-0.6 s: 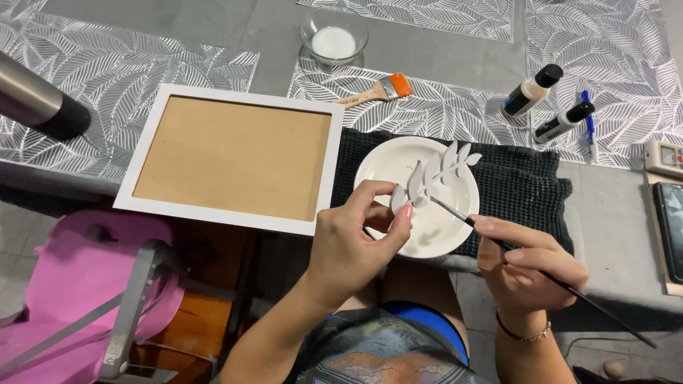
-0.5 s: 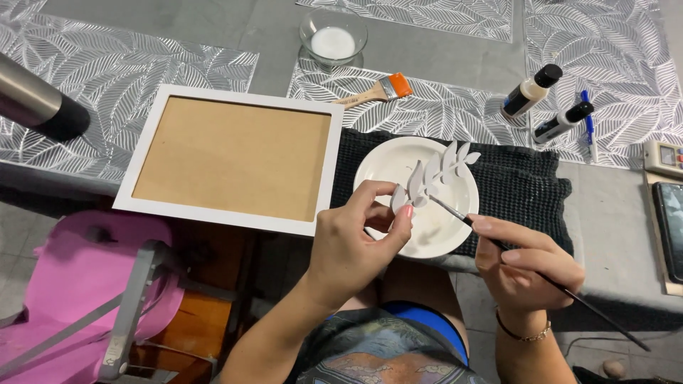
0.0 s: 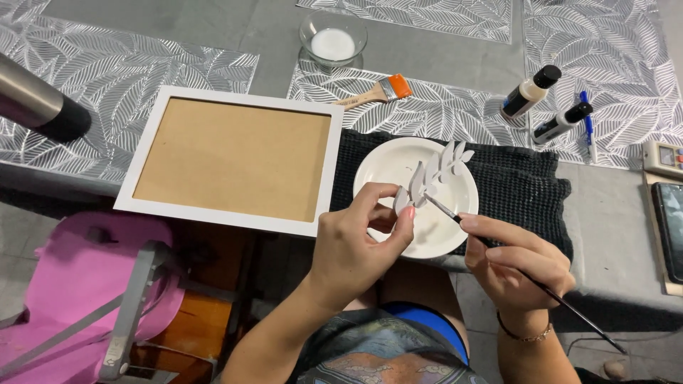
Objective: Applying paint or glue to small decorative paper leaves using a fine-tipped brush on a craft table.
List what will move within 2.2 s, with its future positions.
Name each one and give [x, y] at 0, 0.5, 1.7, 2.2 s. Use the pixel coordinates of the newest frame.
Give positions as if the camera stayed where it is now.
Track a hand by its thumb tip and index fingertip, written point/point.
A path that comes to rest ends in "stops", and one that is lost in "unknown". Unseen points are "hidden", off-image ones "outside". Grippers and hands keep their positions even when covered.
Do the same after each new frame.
thin black fine-tipped paintbrush: [525, 273] [505, 290] stops
right hand: [474, 243]/[499, 255] [460, 251]/[477, 263] [464, 252]/[477, 261] [469, 252]/[481, 260]

